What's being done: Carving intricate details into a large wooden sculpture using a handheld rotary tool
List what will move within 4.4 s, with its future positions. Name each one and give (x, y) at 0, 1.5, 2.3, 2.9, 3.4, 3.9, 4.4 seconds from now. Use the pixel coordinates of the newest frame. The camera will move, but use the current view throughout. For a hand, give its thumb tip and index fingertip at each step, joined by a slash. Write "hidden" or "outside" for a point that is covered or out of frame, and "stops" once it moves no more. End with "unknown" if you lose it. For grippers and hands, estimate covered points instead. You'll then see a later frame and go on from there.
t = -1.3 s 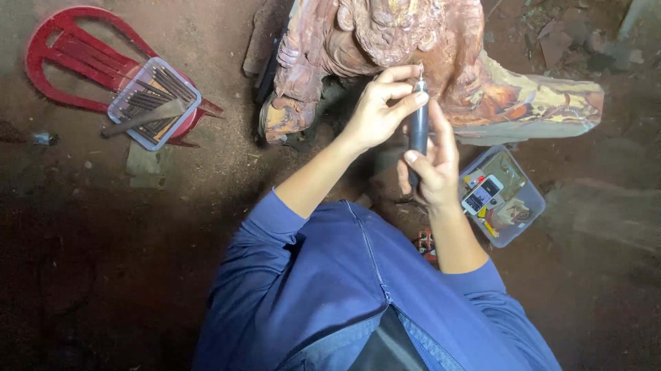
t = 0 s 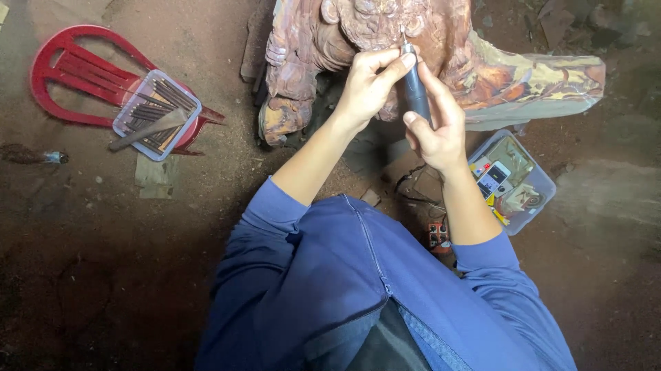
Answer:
dark blue rotary carving tool: (414, 88) (411, 87) (449, 77) (447, 37) (449, 33) (451, 36) (445, 36)
left hand: (412, 58)/(397, 84) (398, 62)/(410, 59) (438, 65)/(432, 82) (438, 12)/(450, 4) (430, 10)/outside (441, 12)/(452, 3) (436, 17)/(441, 6)
right hand: (407, 111)/(421, 66) (404, 104)/(415, 66) (438, 106)/(455, 60) (435, 58)/(452, 7) (435, 47)/outside (437, 60)/(456, 5) (436, 65)/(448, 13)

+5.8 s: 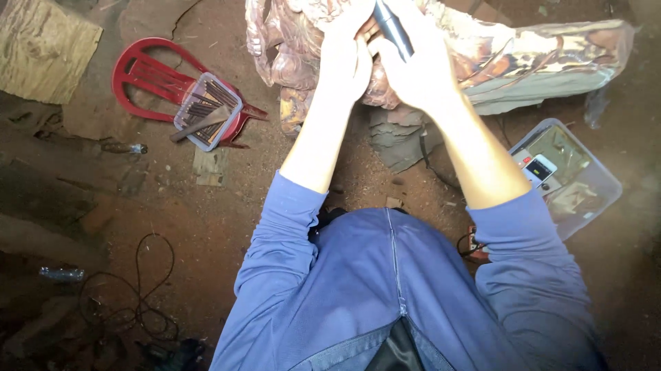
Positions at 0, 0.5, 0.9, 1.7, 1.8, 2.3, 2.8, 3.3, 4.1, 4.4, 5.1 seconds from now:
dark blue rotary carving tool: (391, 27) (385, 24) (389, 19) (389, 16) (390, 16) (392, 14) (380, 95) (295, 179) (275, 227) (269, 234) (288, 210)
left hand: (368, 5)/(379, 3) (370, 5)/(381, 4) outside/(389, 4) outside/(389, 2) outside/(390, 6) outside/(392, 9) (368, 74)/(386, 59) (264, 162)/(275, 154) (247, 211)/(259, 205) (241, 220)/(250, 213) (265, 193)/(276, 188)
right hand: (385, 40)/outside (385, 51)/outside (389, 49)/outside (388, 49)/outside (389, 48)/outside (387, 46)/outside (378, 122)/(379, 77) (413, 202)/(404, 201) (397, 247)/(396, 245) (398, 240)/(399, 232) (414, 222)/(413, 221)

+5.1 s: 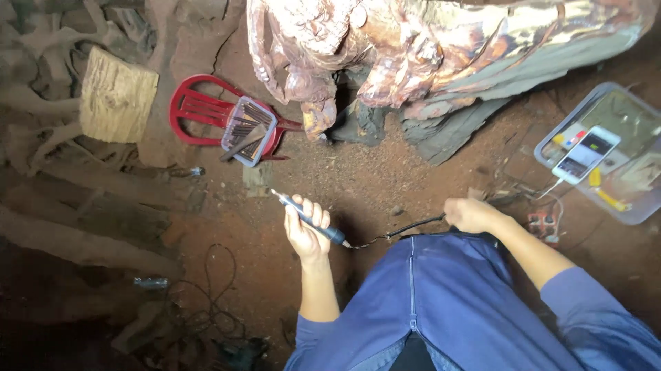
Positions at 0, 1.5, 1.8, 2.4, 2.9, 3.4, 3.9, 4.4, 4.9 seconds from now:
dark blue rotary carving tool: (313, 220) (399, 69) (405, 51) (397, 51) (401, 52) (396, 55) (394, 53) (396, 56) (380, 62)
left hand: (290, 206)/(300, 200) (375, 49)/(385, 31) (370, 43)/(376, 21) (363, 41)/(372, 35) (365, 40)/(374, 24) (361, 45)/(374, 26) (358, 44)/(374, 28) (365, 43)/(375, 24) (358, 45)/(370, 30)
right hand: (448, 218)/(449, 217) (409, 93)/(386, 51) (410, 72)/(381, 46) (409, 66)/(377, 44) (414, 65)/(378, 44) (405, 70)/(371, 46) (405, 68)/(370, 46) (401, 78)/(374, 46) (378, 83)/(359, 55)

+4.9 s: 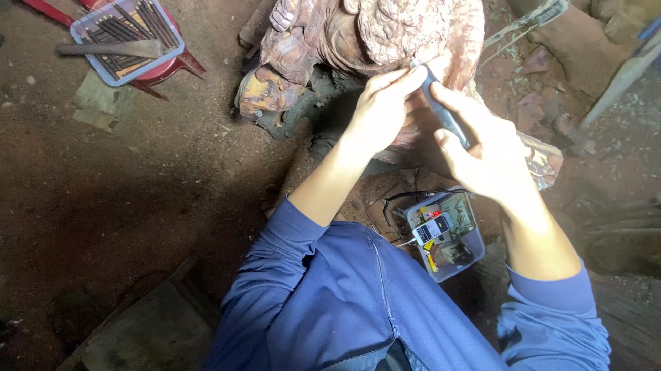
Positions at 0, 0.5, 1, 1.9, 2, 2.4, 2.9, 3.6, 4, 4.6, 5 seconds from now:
dark blue rotary carving tool: (442, 107) (444, 105) (445, 103) (449, 104) (449, 104) (456, 103) (449, 103) (436, 112) (436, 117) (409, 120) (408, 122)
left hand: (422, 73)/(437, 68) (431, 66)/(433, 79) (422, 64)/(427, 73) (428, 75)/(439, 68) (429, 77)/(439, 68) (434, 73)/(446, 70) (430, 74)/(442, 70) (419, 86)/(432, 70) (421, 91)/(430, 84) (412, 78)/(418, 82) (411, 81)/(416, 83)
right hand: (444, 130)/(440, 91) (447, 135)/(438, 92) (445, 130)/(435, 88) (447, 124)/(445, 84) (447, 125)/(446, 85) (452, 124)/(453, 83) (445, 125)/(448, 86) (436, 135)/(434, 98) (435, 139)/(438, 104) (404, 142)/(410, 103) (403, 142)/(410, 106)

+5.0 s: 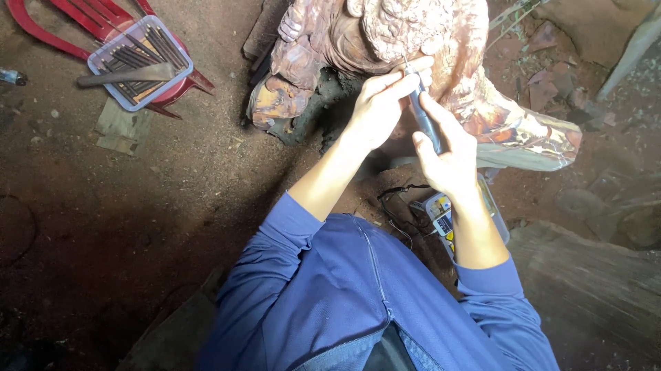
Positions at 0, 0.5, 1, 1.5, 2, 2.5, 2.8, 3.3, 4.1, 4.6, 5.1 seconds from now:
dark blue rotary carving tool: (423, 113) (426, 112) (435, 106) (436, 107) (441, 108) (432, 103) (436, 106) (444, 104) (443, 111) (506, 118) (506, 133)
left hand: (423, 73)/(429, 74) (418, 80)/(425, 74) (408, 93)/(413, 85) (423, 93)/(427, 85) (420, 81)/(430, 68) (419, 86)/(427, 78) (422, 84)/(429, 71) (429, 75)/(435, 74) (435, 78)/(440, 72) (498, 80)/(502, 62) (500, 99)/(499, 95)
right hand: (419, 134)/(423, 97) (424, 133)/(424, 94) (435, 131)/(426, 94) (439, 129)/(428, 94) (443, 128)/(435, 95) (432, 126)/(420, 96) (431, 128)/(421, 99) (442, 125)/(431, 93) (438, 131)/(444, 96) (502, 144)/(510, 93) (519, 168)/(510, 117)

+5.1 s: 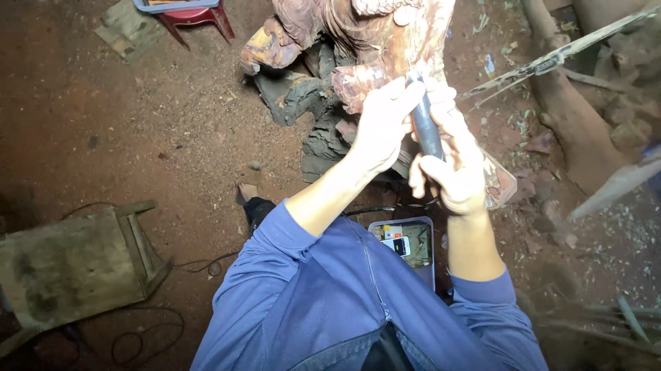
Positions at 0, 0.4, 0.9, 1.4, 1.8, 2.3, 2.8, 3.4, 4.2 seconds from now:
dark blue rotary carving tool: (424, 122) (406, 110) (404, 59) (404, 24) (422, 53) (399, 58) (399, 40) (394, 63) (409, 72)
left hand: (427, 81)/(431, 82) (410, 84)/(405, 75) (412, 30)/(428, 30) outside/(429, 4) (419, 22)/(436, 27) (405, 28)/(423, 36) (406, 12)/(421, 19) (397, 38)/(418, 40) (401, 48)/(417, 44)
right hand: (424, 161)/(434, 109) (397, 143)/(419, 104) (384, 87)/(420, 41) (383, 51)/outside (402, 71)/(427, 28) (377, 75)/(412, 31) (377, 53)/(406, 8) (373, 81)/(398, 35) (392, 82)/(406, 44)

